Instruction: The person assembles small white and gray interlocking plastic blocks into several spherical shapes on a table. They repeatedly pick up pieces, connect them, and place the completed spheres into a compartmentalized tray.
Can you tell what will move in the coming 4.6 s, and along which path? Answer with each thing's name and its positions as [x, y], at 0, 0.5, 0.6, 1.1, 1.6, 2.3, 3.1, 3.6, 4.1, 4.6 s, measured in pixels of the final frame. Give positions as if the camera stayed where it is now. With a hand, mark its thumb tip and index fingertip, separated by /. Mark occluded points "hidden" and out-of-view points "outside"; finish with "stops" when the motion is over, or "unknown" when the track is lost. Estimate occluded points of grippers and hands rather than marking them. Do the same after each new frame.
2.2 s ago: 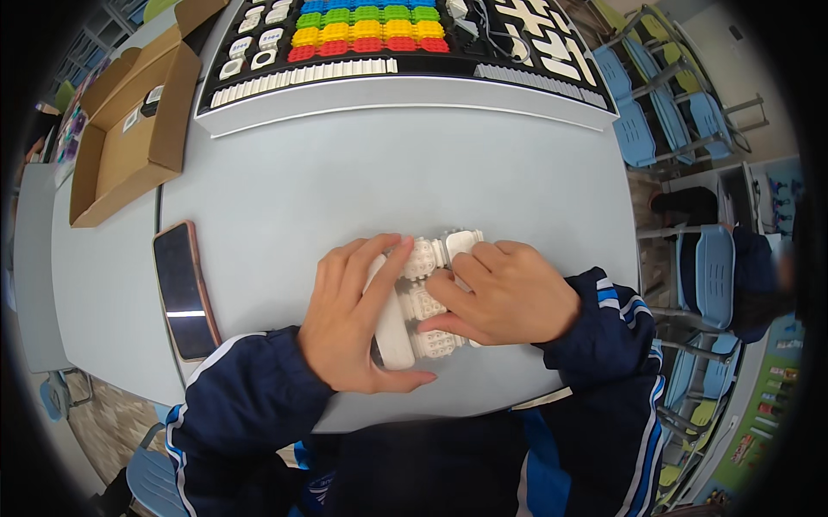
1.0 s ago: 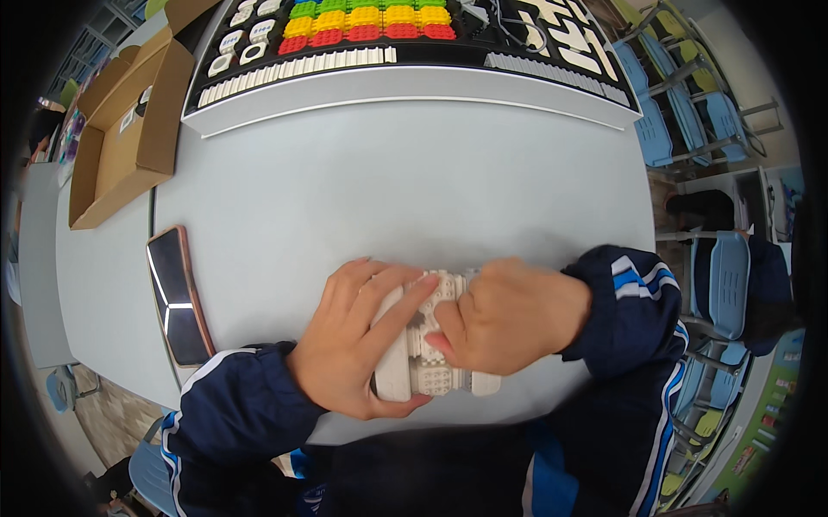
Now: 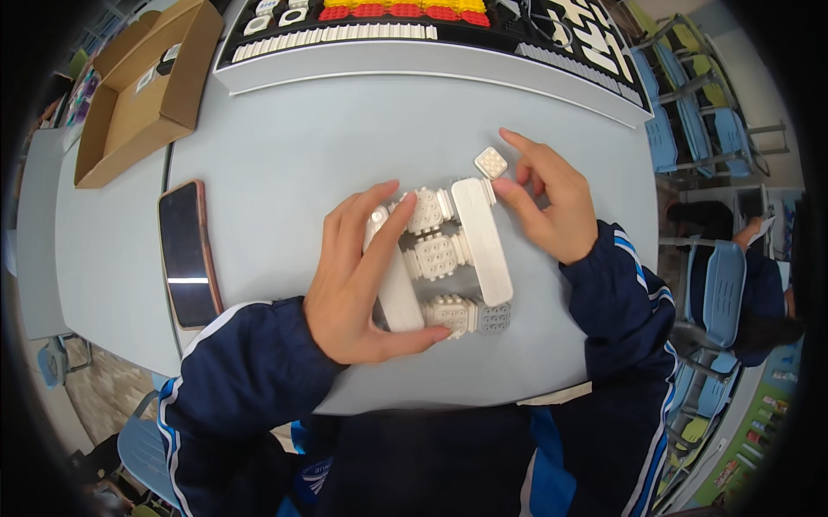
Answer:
long white plate: [483, 242] [467, 201] [465, 197] [506, 146] [518, 201] [518, 201] [518, 201] [518, 201] [518, 201] [561, 199]
long white plate: [396, 278] [399, 278] [399, 275] [381, 257] [379, 254] [382, 226] [373, 196] [462, 117] [534, 188] [552, 180]
gray studded block: hidden hidden hidden hidden hidden hidden [351, 197] [370, 190] stops
left hand: [433, 328]/[417, 198] [431, 312]/[418, 196] [430, 310]/[420, 196] [410, 270]/[400, 173] [359, 222]/[377, 167] [356, 215]/[370, 158] [367, 215]/[361, 157] [372, 216]/[368, 144] [365, 217]/[370, 151] [372, 217]/[377, 154]
right hand: [497, 189]/[507, 149] [468, 235]/[486, 191] [471, 233]/[484, 186] [512, 168]/[509, 137] [454, 292]/[448, 211] [383, 286]/[388, 227] [406, 198]/[374, 179] [432, 140]/[408, 97] [555, 200]/[521, 180] [577, 194]/[562, 163]

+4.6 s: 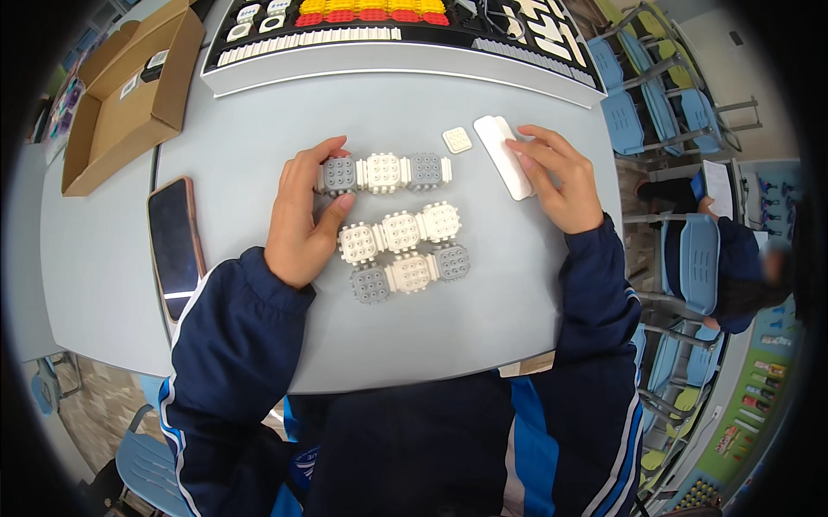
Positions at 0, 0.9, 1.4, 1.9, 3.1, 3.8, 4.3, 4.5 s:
long white plate: [501, 160] [514, 160] [558, 51] [532, 25] [537, 137] [539, 142] [530, 150] [536, 162]
long white plate: [505, 156] [514, 155] [558, 49] [533, 25] [538, 136] [540, 140] [533, 148] [538, 159]
left hand: [341, 199]/[343, 142] [346, 200]/[351, 154] [352, 202]/[355, 154] unknown
right hand: [530, 168]/[513, 140] [508, 165]/[524, 142] [551, 56]/[558, 35] [520, 21]/[537, 15] [539, 159]/[548, 118] [538, 165]/[550, 125] [532, 167]/[542, 135] [581, 67]/[587, 62]

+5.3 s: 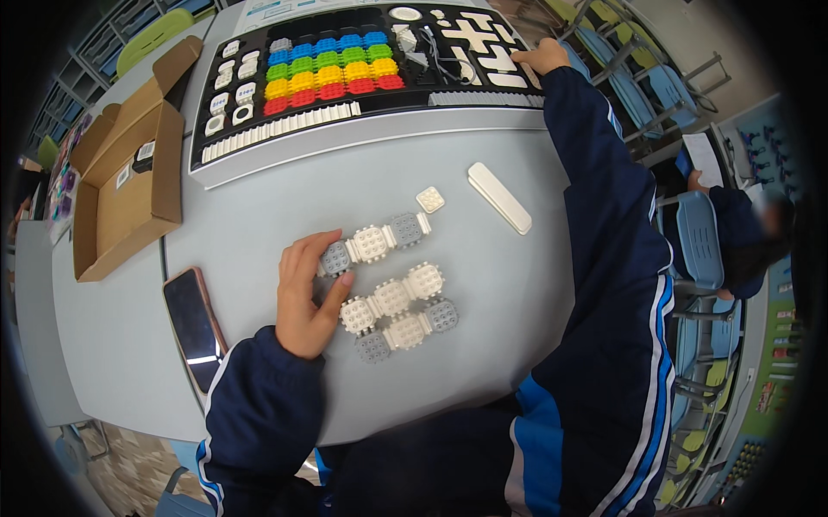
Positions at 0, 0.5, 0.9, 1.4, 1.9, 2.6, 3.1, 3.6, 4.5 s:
long white plate: [498, 200] [498, 200] [498, 200] [498, 200] [501, 199] [508, 204] [539, 58] [527, 65] hidden
long white plate: [499, 198] [499, 198] [499, 198] [499, 198] [502, 196] [509, 201] [539, 57] [527, 63] hidden
right hand: [509, 55]/[535, 53] [495, 24]/[519, 29] [455, 47]/[479, 42] [488, 63]/[500, 52] [514, 218]/[524, 201] [524, 222]/[535, 206] [542, 70]/[559, 71] [525, 68]/[547, 68] [426, 251]/[422, 213]

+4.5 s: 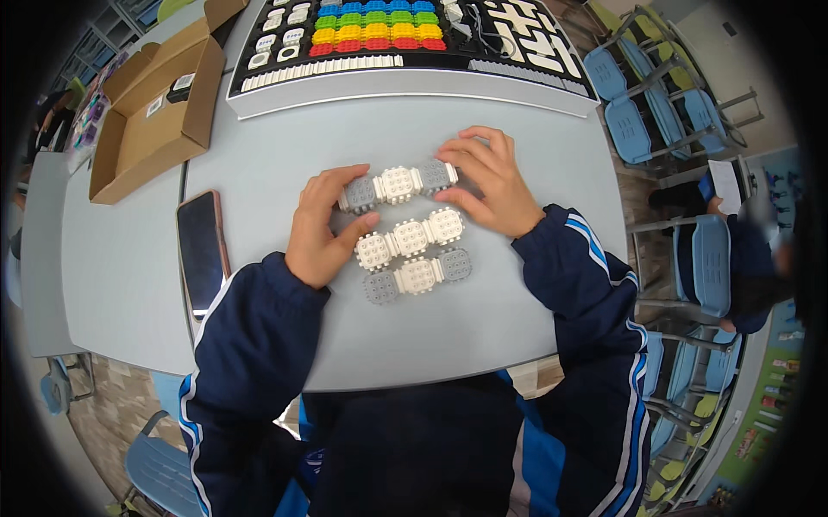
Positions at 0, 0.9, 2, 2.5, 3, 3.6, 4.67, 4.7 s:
gray studded block: [360, 194] [345, 183] [345, 179] [338, 179] stops
white studded block: [396, 184] [386, 185] [387, 178] [365, 195] [364, 195] [347, 184] [378, 180] [380, 175]
gray studded block: [433, 176] [425, 188] [427, 173] [410, 188] [409, 191] [395, 172] [441, 149] [440, 144]
small white square connector: [452, 173] [445, 190] [447, 171] [429, 183] [429, 189] [434, 173] stops
left hand: [368, 216]/[364, 172] [348, 203]/[355, 165] [376, 207]/[363, 150] [373, 219]/[365, 182] [375, 218]/[361, 181] [364, 211]/[349, 173] [389, 208]/[372, 169] [391, 203]/[374, 165]
right hand: [443, 199]/[444, 159] [427, 215]/[450, 183] [436, 197]/[443, 163] [419, 211]/[421, 171] [420, 218]/[430, 178] [423, 196]/[430, 154] [427, 178]/[442, 142] [427, 173]/[441, 138]

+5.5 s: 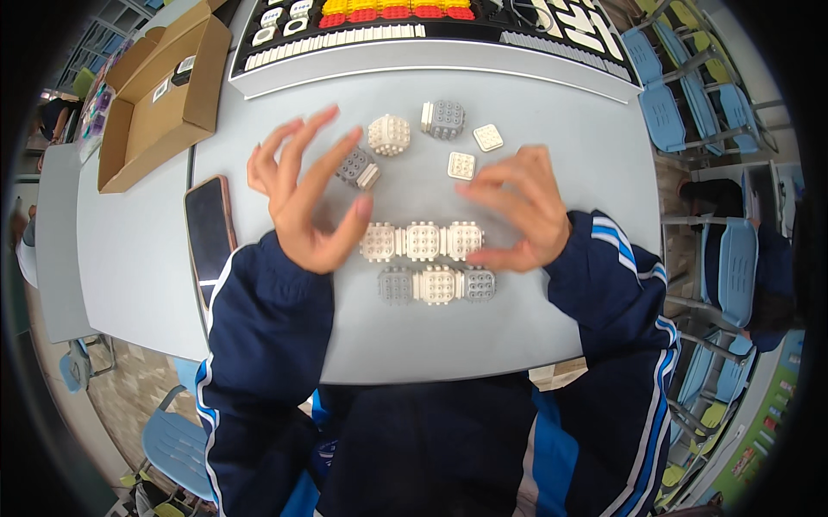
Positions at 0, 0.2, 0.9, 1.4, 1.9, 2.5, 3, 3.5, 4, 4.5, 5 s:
white studded block: [378, 242] [375, 241] [356, 231] [376, 221] hidden hidden [355, 163] stops
white studded block: [420, 240] [419, 240] [401, 215] [427, 191] [404, 208] [402, 238] [304, 184] [313, 187] stops
white studded block: [463, 240] [462, 239] [454, 209] [480, 185] [455, 203] [446, 228] [438, 181] [425, 179] stops
gray studded block: [396, 286] [396, 286] [396, 286] [396, 286] [396, 286] [396, 286] [396, 286] [396, 286] [393, 304] [390, 323] [388, 326]
white studded block: [439, 286] [439, 286] [439, 286] [439, 286] [439, 286] [439, 286] [439, 286] [439, 286] [435, 274] [429, 306] [432, 315]
gray studded block: [479, 286] [479, 286] [479, 286] [479, 286] [479, 286] [479, 286] [479, 286] [479, 286] [475, 277] [472, 309] [478, 315]
left hand: [371, 203]/[360, 140] [391, 260]/[389, 194] [406, 252]/[382, 208] [408, 253]/[394, 197] [428, 254]/[409, 175] [415, 254]/[414, 206] [334, 187]/[312, 159] [336, 197]/[306, 156] [433, 305]/[423, 248] [424, 335]/[419, 283] [422, 347]/[423, 294]
right hand: [467, 237]/[468, 180] [465, 258]/[462, 218] [419, 247]/[434, 206] [442, 194]/[457, 178] [425, 225]/[441, 191] [457, 202]/[440, 208] [423, 222]/[426, 163] [438, 246]/[430, 161] [446, 298]/[453, 254] [449, 331]/[442, 286] [458, 346]/[446, 302]

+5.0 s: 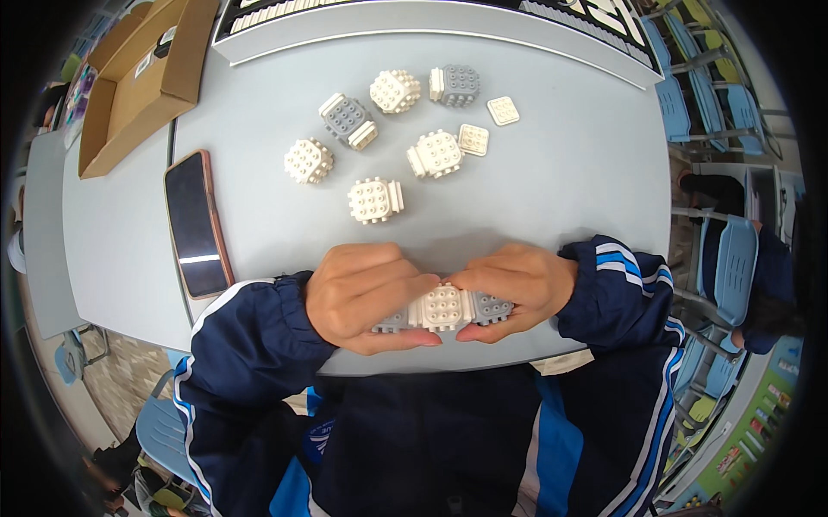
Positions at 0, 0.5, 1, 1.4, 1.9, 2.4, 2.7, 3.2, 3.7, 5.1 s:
gray studded block: [392, 318] [387, 273] [376, 252] [366, 233] [366, 233] [366, 233] [366, 233] [363, 235] [363, 253] outside
white studded block: [442, 306] [460, 246] [436, 250] [416, 311] [416, 338] [417, 358] [338, 207] [324, 162] [326, 163] [334, 170]
gray studded block: [490, 305] [514, 247] [489, 255] [469, 300] [479, 326] [478, 213] [435, 227] [406, 240] hidden outside
left hand: [428, 338]/[430, 281] [419, 309]/[420, 227] [438, 323]/[419, 206] [446, 322]/[426, 275] [434, 338]/[433, 307] [421, 331]/[421, 316] [366, 217]/[345, 177] [357, 169]/[332, 132] [356, 164]/[333, 133] [361, 176]/[336, 142]
right hand: [466, 337]/[455, 289] [475, 283]/[469, 232] [461, 311]/[462, 235] [440, 361]/[441, 280] [453, 362]/[444, 322] [445, 246]/[450, 195] [425, 260]/[417, 207] [391, 268]/[365, 210] [403, 271]/[367, 236] outside

